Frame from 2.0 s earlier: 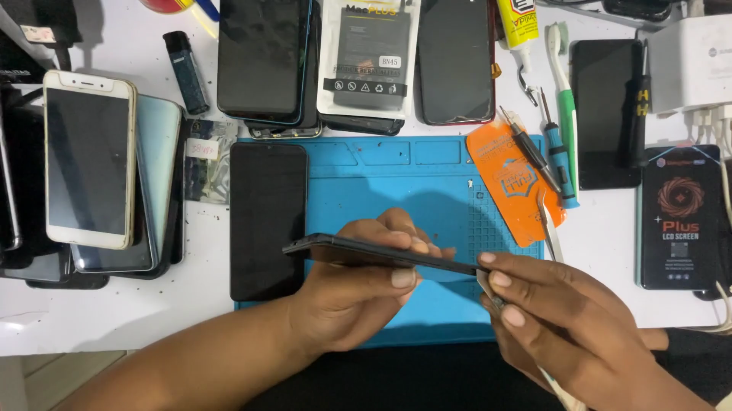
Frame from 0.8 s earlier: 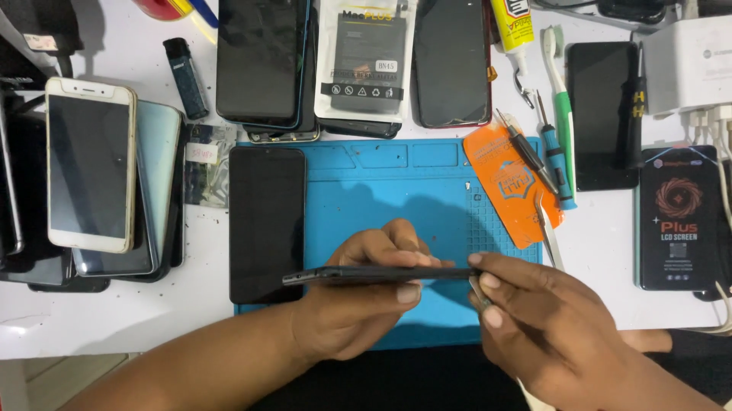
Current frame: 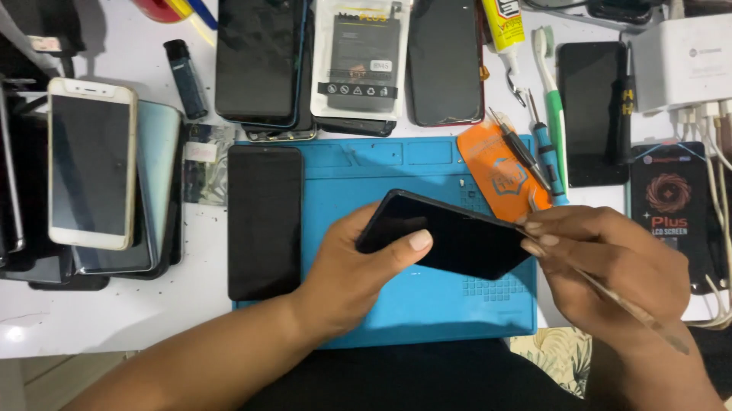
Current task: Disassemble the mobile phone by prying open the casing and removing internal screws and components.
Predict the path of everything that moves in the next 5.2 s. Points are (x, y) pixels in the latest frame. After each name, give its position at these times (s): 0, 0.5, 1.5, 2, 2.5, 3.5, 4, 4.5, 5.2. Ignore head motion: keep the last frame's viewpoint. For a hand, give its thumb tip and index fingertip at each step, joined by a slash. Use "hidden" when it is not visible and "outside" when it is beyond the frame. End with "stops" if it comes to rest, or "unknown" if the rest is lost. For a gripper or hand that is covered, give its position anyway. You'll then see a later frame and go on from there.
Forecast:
black phone body with screen: (444, 235) (448, 251) (449, 274) (447, 266) (439, 254) (441, 254) (464, 262) (436, 266) (419, 258)
black phone back cover: (448, 210) (448, 247) (449, 270) (447, 261) (439, 251) (441, 251) (464, 255) (436, 262) (419, 250)
flat metal pry tool: (609, 293) (619, 309) (562, 336) (619, 347) (547, 338) (581, 253) (650, 267) (570, 361) (495, 357)
left hand: (424, 236)/(434, 218) (432, 264)/(445, 243) (440, 286)/(455, 262) (434, 279)/(448, 252) (432, 270)/(445, 244) (436, 280)/(446, 239) (437, 272)/(444, 239) (441, 290)/(451, 254) (436, 282)/(437, 238)
right hand: (534, 256)/(544, 251) (557, 291)/(556, 267) (511, 293)/(500, 266) (553, 319)/(544, 300) (513, 278)/(507, 256) (498, 255)/(508, 247) (559, 282)/(593, 256) (500, 331)/(482, 303) (467, 288)/(463, 255)

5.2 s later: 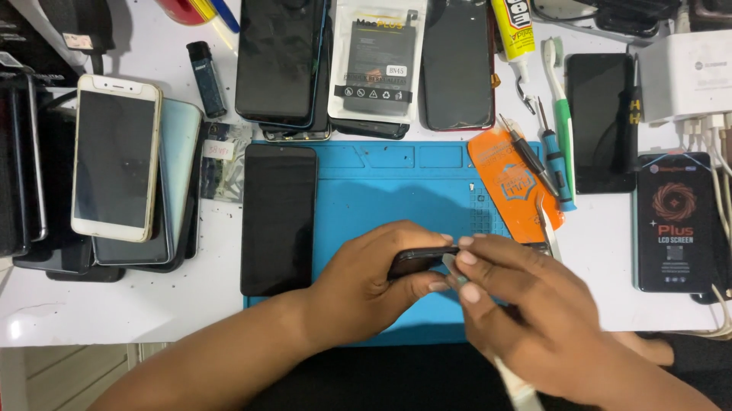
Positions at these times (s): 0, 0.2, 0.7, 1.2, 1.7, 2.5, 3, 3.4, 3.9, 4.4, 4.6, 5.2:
black phone body with screen: (426, 260) (422, 260) (448, 267) (426, 276) (424, 297) (428, 311) (441, 323) (435, 314) (432, 320) (428, 317) (425, 316) (422, 314)
flat metal pry tool: (499, 360) (508, 347) (561, 231) (580, 240) (613, 286) (592, 360) (582, 254) (609, 262) (581, 346) (535, 372) (526, 355) (606, 259)
left hand: (442, 284)/(444, 241) (440, 282)/(442, 240) (439, 272)/(442, 219) (418, 253)/(461, 225) (372, 268)/(475, 265) (389, 282)/(471, 292) (406, 309)/(481, 310) (394, 277)/(479, 294) (400, 289)/(471, 313) (397, 286)/(467, 294) (397, 296)/(447, 268) (393, 263)/(474, 301)
right hand: (472, 292)/(468, 258) (463, 282)/(463, 279) (477, 225)/(495, 222) (499, 245)/(516, 236) (534, 282)/(556, 264) (507, 310)/(511, 304) (501, 283)/(501, 279) (542, 281)/(553, 265) (479, 322)/(498, 305) (585, 328)/(484, 290) (482, 309)/(466, 288) (523, 274)/(545, 259)

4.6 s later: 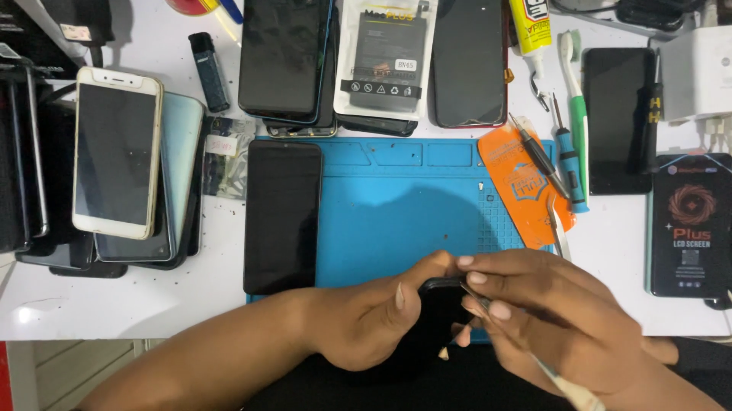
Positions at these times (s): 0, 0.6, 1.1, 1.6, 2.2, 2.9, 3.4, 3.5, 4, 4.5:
black phone body with screen: (435, 317) (432, 316) (425, 323) (415, 333) (421, 282) (426, 250) (489, 224) (512, 218) (538, 208) (529, 209)
black phone back cover: hidden hidden hidden hidden (414, 271) (416, 231) (415, 233) (411, 224) (421, 213) (432, 213)
white and blue phone battery: hidden hidden hidden hidden hidden hidden (480, 205) (505, 199) (539, 190) (533, 188)
flat metal pry tool: (538, 360) (629, 265) (593, 316) (527, 376) (641, 199) (491, 217) (565, 187) (594, 178) (619, 172) (627, 174)
left hand: (407, 298)/(457, 268) (405, 265)/(485, 303) (421, 271)/(467, 326) (427, 279)/(443, 340) (438, 233)/(461, 236) (423, 228)/(429, 174) (396, 194)/(428, 169) (385, 178)/(429, 164) (426, 221)/(403, 149) (442, 247)/(420, 161)
right hand: (493, 311)/(476, 290) (539, 278)/(563, 262) (489, 321)/(501, 303) (475, 332)/(457, 320) (536, 212)/(551, 208) (427, 260)/(466, 237) (501, 227)/(519, 205) (535, 217)/(511, 178) (596, 186)/(524, 154) (581, 189)/(550, 171)

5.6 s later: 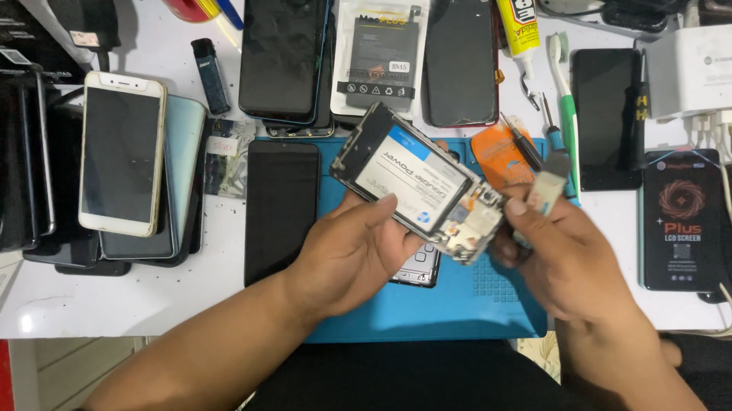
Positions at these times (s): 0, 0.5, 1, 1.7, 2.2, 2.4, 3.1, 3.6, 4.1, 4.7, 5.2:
black phone body with screen: (421, 183) (461, 281) (440, 214) (446, 215) (444, 221) (445, 218) (413, 189) (413, 191) (414, 193) (370, 165) (355, 157)
white and blue phone battery: (412, 177) (447, 300) (439, 236) (441, 239) (442, 243) (443, 239) (421, 207) (421, 210) (428, 213) (491, 181) (416, 226)
flat metal pry tool: (543, 196) (553, 186) (596, 207) (572, 215) (560, 209) (570, 208) (504, 293) (470, 303) (472, 296) (531, 274) (441, 300)
left hand: (387, 198)/(417, 162) (442, 288)/(458, 269) (429, 219)/(454, 188) (429, 230)/(453, 191) (425, 230)/(449, 202) (427, 228)/(452, 196) (389, 192)/(424, 161) (395, 201)/(423, 162) (401, 205)/(427, 169) (305, 165)/(372, 117) (281, 161)/(356, 116)
right hand: (516, 201)/(504, 214) (523, 191)/(496, 209) (574, 198)/(551, 187) (536, 207)/(529, 192) (532, 209)/(525, 190) (545, 204)/(534, 190) (472, 291)/(467, 279) (435, 289)/(438, 291) (429, 279)/(439, 273) (498, 255)/(489, 241) (428, 288)/(407, 276)

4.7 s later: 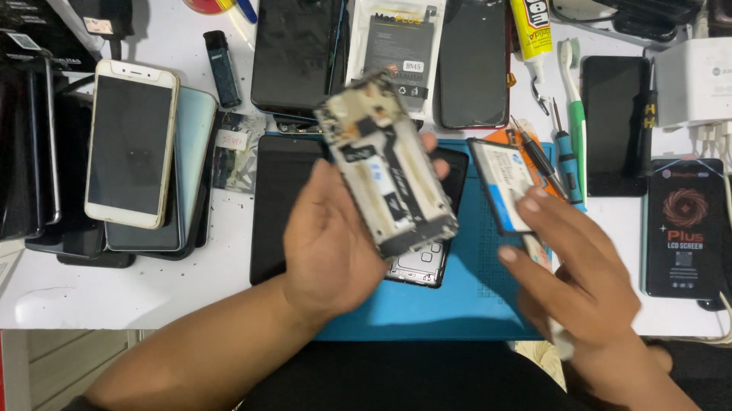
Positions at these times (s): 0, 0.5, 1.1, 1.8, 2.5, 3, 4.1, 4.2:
black phone body with screen: (387, 166) (371, 157) (372, 157) (354, 154) (371, 167) (406, 219) (435, 232) (436, 233)
black phone back cover: (432, 234) (432, 234) (432, 234) (429, 258) (493, 232) (484, 223) stops
white and blue phone battery: (507, 186) (428, 228) (426, 226) (439, 246) (493, 228) (489, 221) stops
flat metal pry tool: (544, 280) (452, 302) (479, 250) (508, 223) (539, 195) (595, 221) (619, 165) (619, 165)
curved metal tweezers: (562, 235) (562, 235) hidden hidden hidden hidden (554, 220) (562, 206)
left hand: (324, 163)/(390, 117) (298, 158)/(373, 116) (298, 157)/(375, 115) (264, 164)/(352, 107) (288, 169)/(378, 119) (349, 165)/(429, 154) (406, 172)/(467, 183) (404, 173)/(463, 181)
right hand: (510, 259)/(503, 245) (439, 291)/(418, 278) (511, 244)/(465, 214) (464, 234)/(446, 214) (488, 220)/(510, 174) (564, 213)/(588, 168) (552, 244)/(568, 256) (552, 228)/(565, 229)

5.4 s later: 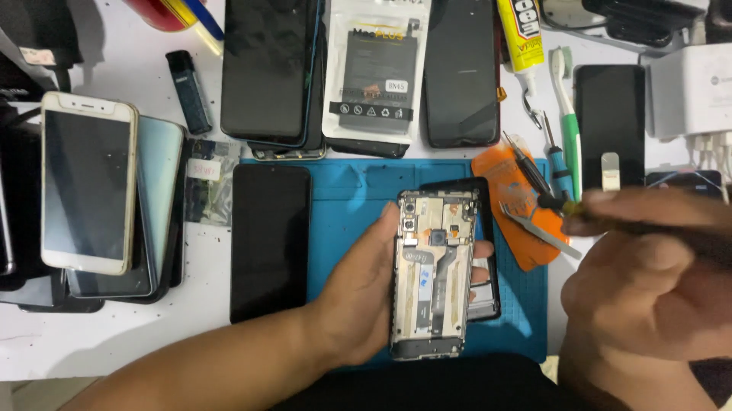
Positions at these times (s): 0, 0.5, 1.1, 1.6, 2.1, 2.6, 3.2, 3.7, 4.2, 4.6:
black phone body with screen: (435, 274) (426, 275) (426, 274) (418, 281) (415, 281) (418, 280) (421, 281) (421, 279) (421, 283) (419, 287)
black and yellow screwdriver: (623, 224) (577, 254) (573, 253) (544, 244) (548, 224) (560, 214) (569, 228) (584, 214) (480, 206) (460, 215)
left hand: (390, 205)/(470, 214) (387, 208)/(469, 222) (389, 209)/(466, 218) (423, 235)/(442, 221) (422, 235)/(438, 220) (422, 231)/(439, 216) (426, 234)/(444, 214) (425, 234)/(443, 213) (416, 233)/(445, 212) (388, 223)/(449, 210)
right hand: (626, 231)/(613, 209) (586, 254)/(551, 233) (589, 248)/(563, 251) (521, 255)/(563, 254) (532, 233)/(598, 219) (556, 229)/(641, 195) (554, 246)/(672, 218) (584, 217)/(608, 196) (470, 228)/(500, 151) (467, 237)/(477, 170)

